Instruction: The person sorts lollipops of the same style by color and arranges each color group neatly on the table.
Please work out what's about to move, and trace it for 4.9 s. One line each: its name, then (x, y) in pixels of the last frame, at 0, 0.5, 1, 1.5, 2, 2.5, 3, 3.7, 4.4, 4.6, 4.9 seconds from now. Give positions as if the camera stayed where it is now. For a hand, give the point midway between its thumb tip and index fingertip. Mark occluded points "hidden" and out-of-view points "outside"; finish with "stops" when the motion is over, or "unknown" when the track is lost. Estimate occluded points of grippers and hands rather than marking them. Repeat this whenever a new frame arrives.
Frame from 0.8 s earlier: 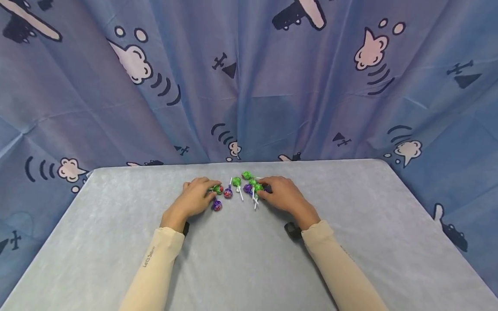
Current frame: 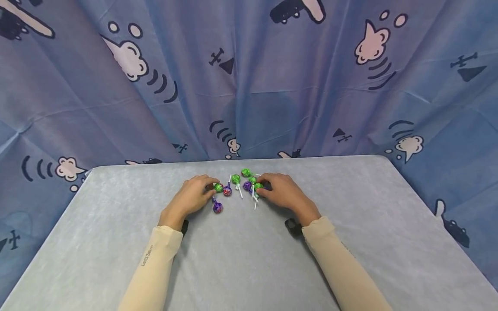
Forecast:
green lollipop: (219, 187) (219, 188) (217, 189) (217, 193) (224, 217) (219, 202) (215, 203) (213, 203) (214, 203) (216, 202) (215, 197)
purple lollipop: (218, 207) (218, 207) (218, 207) (218, 207) (219, 200) (220, 192) (216, 191) stops
left hand: (227, 186) (228, 184) (228, 188) (229, 193) (236, 215) (230, 199) (225, 201) (224, 200) (224, 199) stops

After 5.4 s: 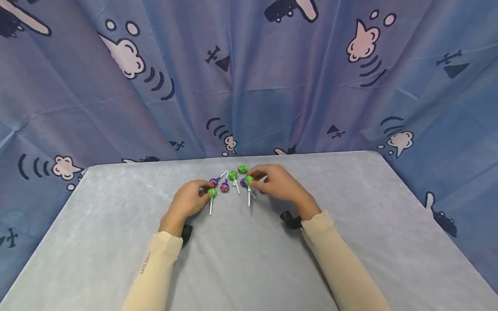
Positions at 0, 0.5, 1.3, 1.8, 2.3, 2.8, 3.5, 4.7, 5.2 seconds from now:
green lollipop: (249, 181) (225, 187) (227, 194) stops
right hand: (256, 180) (234, 187) (234, 194) (234, 194) (233, 191) (234, 191) (235, 192) (252, 175) (260, 175)

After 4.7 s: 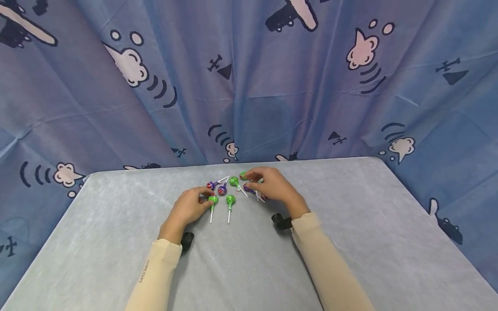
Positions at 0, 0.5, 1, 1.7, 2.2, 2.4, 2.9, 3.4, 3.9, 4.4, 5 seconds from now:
green lollipop: hidden (253, 181) (253, 182) (253, 184) (254, 184) (255, 183) (257, 180) (261, 175) (260, 181) (250, 188) (246, 198)
right hand: (253, 181) (261, 181) (260, 181) (261, 183) (262, 183) (263, 182) (265, 179) (268, 173) (268, 180) (257, 187) (254, 197)

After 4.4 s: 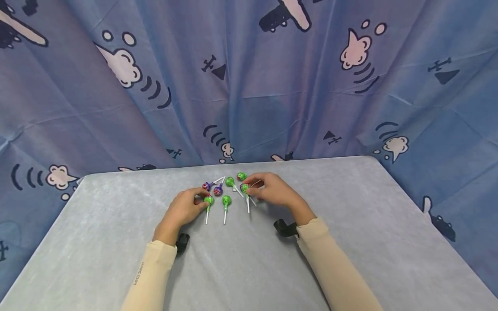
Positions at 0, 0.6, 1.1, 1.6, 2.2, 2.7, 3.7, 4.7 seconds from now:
green lollipop: (245, 188) (242, 199) stops
right hand: (253, 187) (250, 197) stops

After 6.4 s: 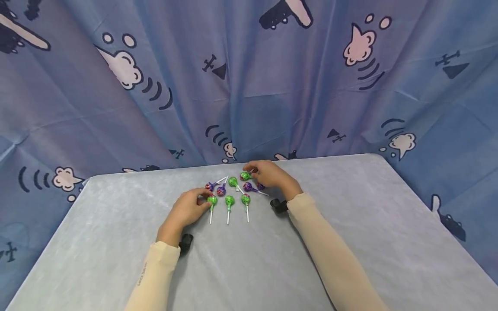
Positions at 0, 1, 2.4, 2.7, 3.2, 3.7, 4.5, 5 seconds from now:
green lollipop: (245, 175) (243, 178) (248, 171) (250, 172) (258, 180) (262, 192) (261, 196) (261, 196)
right hand: (256, 172) (251, 176) (256, 171) (257, 172) (267, 181) (270, 193) stops

